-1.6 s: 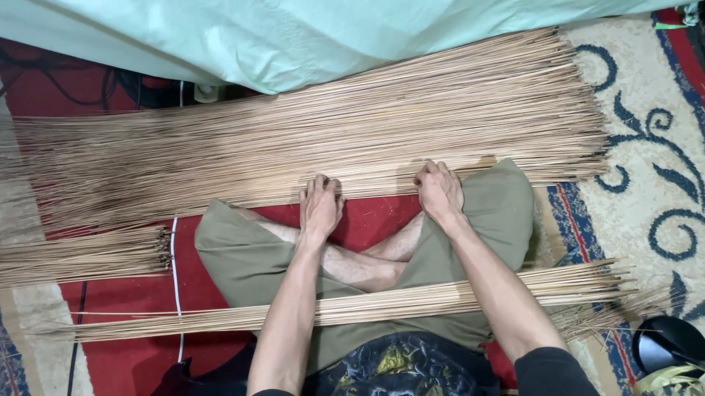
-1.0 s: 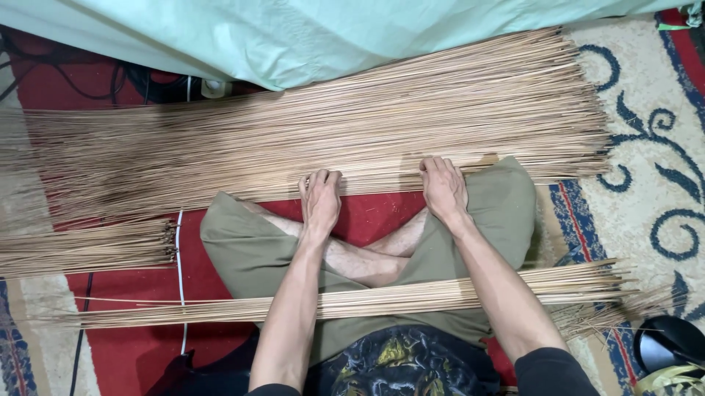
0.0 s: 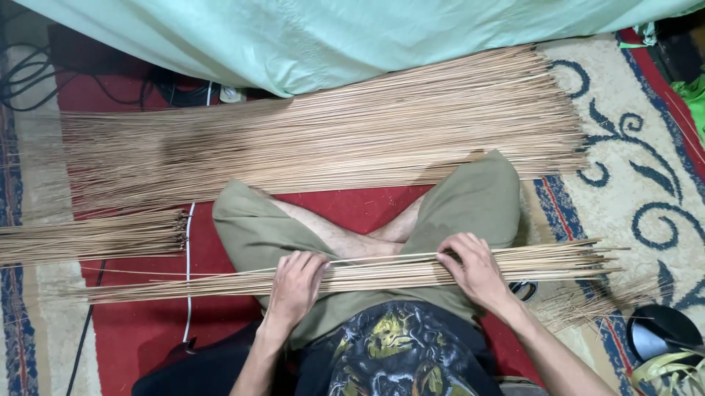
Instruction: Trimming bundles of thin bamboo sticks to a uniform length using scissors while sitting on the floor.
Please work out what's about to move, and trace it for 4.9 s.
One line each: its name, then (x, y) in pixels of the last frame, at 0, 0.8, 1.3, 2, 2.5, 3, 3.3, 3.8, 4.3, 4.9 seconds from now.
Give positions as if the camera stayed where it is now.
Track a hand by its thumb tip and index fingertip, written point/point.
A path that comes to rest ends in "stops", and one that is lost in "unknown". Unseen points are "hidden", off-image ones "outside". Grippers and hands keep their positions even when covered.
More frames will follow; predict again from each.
single thin bamboo stick: hidden hidden hidden hidden (325, 180) (353, 267) hidden hidden hidden hidden
left hand: (330, 265)/(331, 261) (339, 201)/(339, 197) (339, 174)/(338, 170) (337, 170)/(340, 167) (349, 181)/(356, 175) (332, 273)/(333, 267) (329, 282)/(329, 273) (351, 197)/(351, 189) (348, 187)/(347, 180) (348, 187)/(347, 177)
right hand: (436, 258)/(438, 254) (416, 199)/(416, 194) (414, 172)/(412, 169) (412, 161)/(412, 160) (448, 175)/(451, 172) (466, 260)/(460, 256) (456, 273)/(454, 265) (422, 192)/(420, 189) (416, 177)/(415, 177) (413, 175)/(413, 174)

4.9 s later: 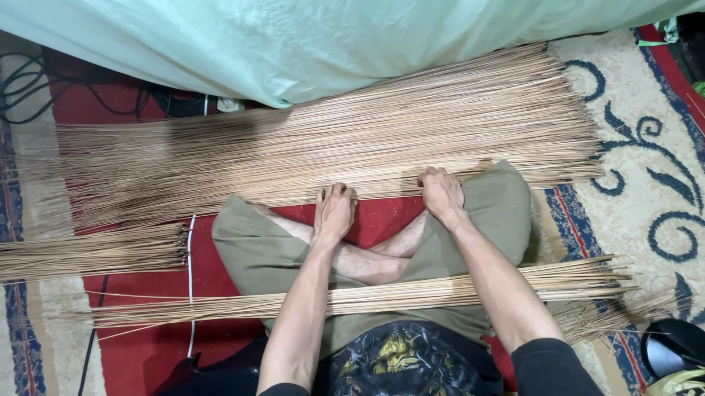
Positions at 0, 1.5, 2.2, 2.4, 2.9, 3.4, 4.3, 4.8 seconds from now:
left hand: (354, 203)/(352, 192) (336, 305)/(336, 296) (337, 257)/(334, 255) (339, 212)/(339, 206) (334, 196)/(335, 190) (338, 192)/(337, 189) (340, 285)/(342, 280) (335, 322)/(337, 319)
right hand: (422, 190)/(421, 188) (440, 290)/(438, 283) (435, 241)/(434, 236) (428, 200)/(426, 196) (421, 182)/(422, 181) (421, 179)/(424, 180) (461, 267)/(460, 263) (449, 301)/(448, 298)

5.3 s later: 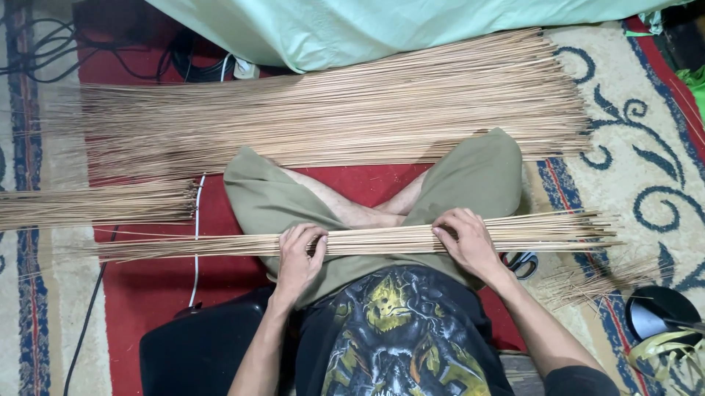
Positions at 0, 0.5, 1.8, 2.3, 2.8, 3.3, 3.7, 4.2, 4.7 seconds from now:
single thin bamboo stick: hidden hidden hidden (350, 150) (342, 230) hidden hidden hidden hidden
left hand: (326, 238)/(328, 235) (347, 207)/(348, 196) (343, 145)/(347, 143) (343, 154)/(349, 149) (329, 234)/(330, 230) (329, 245)/(327, 242) (338, 193)/(336, 190) (341, 156)/(339, 150) (339, 152)/(338, 145)
right hand: (435, 232)/(433, 229) (432, 195)/(427, 188) (413, 137)/(415, 137) (433, 149)/(434, 145) (437, 225)/(436, 220) (433, 240)/(434, 236) (430, 188)/(430, 183) (420, 145)/(419, 142) (419, 138)/(418, 138)

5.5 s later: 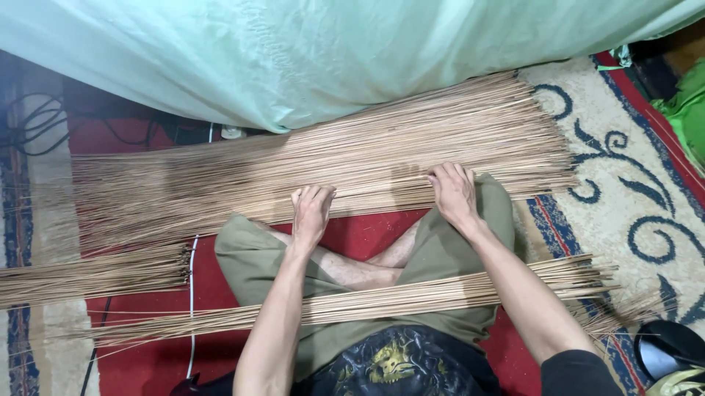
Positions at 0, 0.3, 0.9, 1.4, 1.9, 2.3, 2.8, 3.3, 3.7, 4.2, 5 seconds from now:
single thin bamboo stick: (342, 189) (340, 227) hidden hidden hidden hidden hidden hidden hidden hidden hidden
left hand: (335, 193)/(337, 190) (333, 233)/(336, 228) (333, 315)/(338, 312) (334, 313)/(337, 310) (353, 337)/(343, 305) (347, 325)/(341, 305) (346, 324)/(338, 312) (352, 326)/(344, 311) (351, 326)/(341, 313) (335, 321)/(330, 312) (341, 320)/(334, 303)
right hand: (429, 179)/(428, 176) (444, 215)/(445, 211) (450, 291)/(448, 287) (454, 296)/(454, 293) (445, 313)/(446, 292) (436, 315)/(436, 289) (434, 312)/(435, 299) (433, 320)/(434, 302) (435, 315)/(431, 302) (438, 316)/(438, 305) (432, 316)/(430, 297)

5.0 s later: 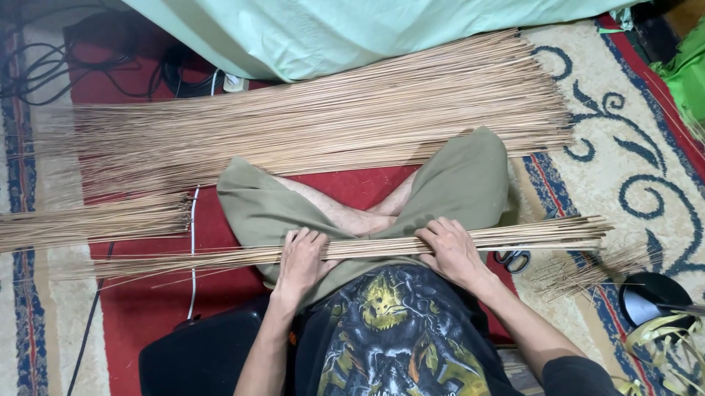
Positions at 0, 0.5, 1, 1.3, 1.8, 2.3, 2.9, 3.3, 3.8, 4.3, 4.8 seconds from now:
single thin bamboo stick: hidden hidden hidden hidden hidden (339, 140) (347, 217) (351, 242) hidden hidden hidden
left hand: (333, 263)/(326, 245) (352, 244)/(340, 225) (341, 171)/(336, 153) (326, 158)/(322, 147) (326, 160)/(324, 153) (332, 142)/(332, 140) (324, 219)/(326, 217) (320, 244)/(320, 242) (324, 250)/(317, 254) (326, 246)/(318, 251) (331, 242)/(318, 238)
right hand: (420, 257)/(419, 238) (415, 232)/(413, 212) (409, 160)/(409, 150) (411, 143)/(407, 140) (407, 140)/(407, 143) (422, 134)/(420, 132) (432, 204)/(431, 200) (426, 241)/(425, 238) (413, 253)/(421, 248) (413, 250)/(420, 248) (416, 245)/(419, 244)

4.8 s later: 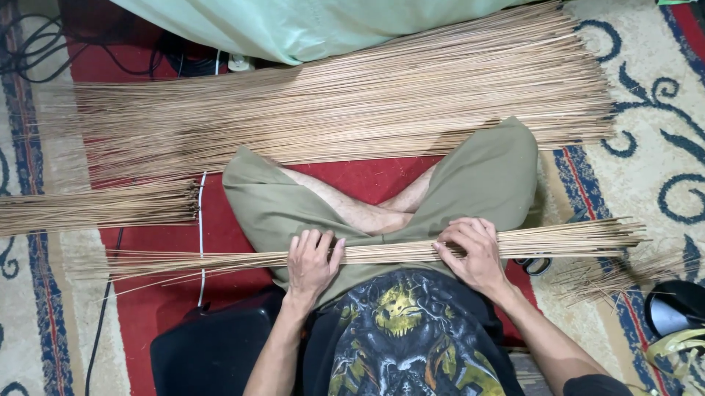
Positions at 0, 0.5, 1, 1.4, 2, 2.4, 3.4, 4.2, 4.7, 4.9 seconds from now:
slim bundle of bamboo sticks: (372, 254) (372, 252) (373, 259) (359, 261) (359, 261) (359, 261) (359, 261) (362, 272) (364, 266) (366, 267)
left hand: (346, 240)/(333, 234) (350, 246)/(339, 245) (354, 251)/(343, 251) (349, 213)/(343, 209) (341, 157)/(338, 150) (340, 152)/(337, 148) (348, 149)/(347, 143) (332, 280)/(332, 275) (332, 268)/(332, 266) (333, 268)/(332, 265)
right hand: (434, 245)/(437, 244) (436, 242)/(438, 241) (437, 250)/(436, 247) (432, 211)/(430, 204) (421, 139)/(419, 137) (418, 139)/(416, 138) (452, 141)/(452, 137) (438, 271)/(437, 268) (438, 262)/(436, 260) (437, 264)/(437, 260)

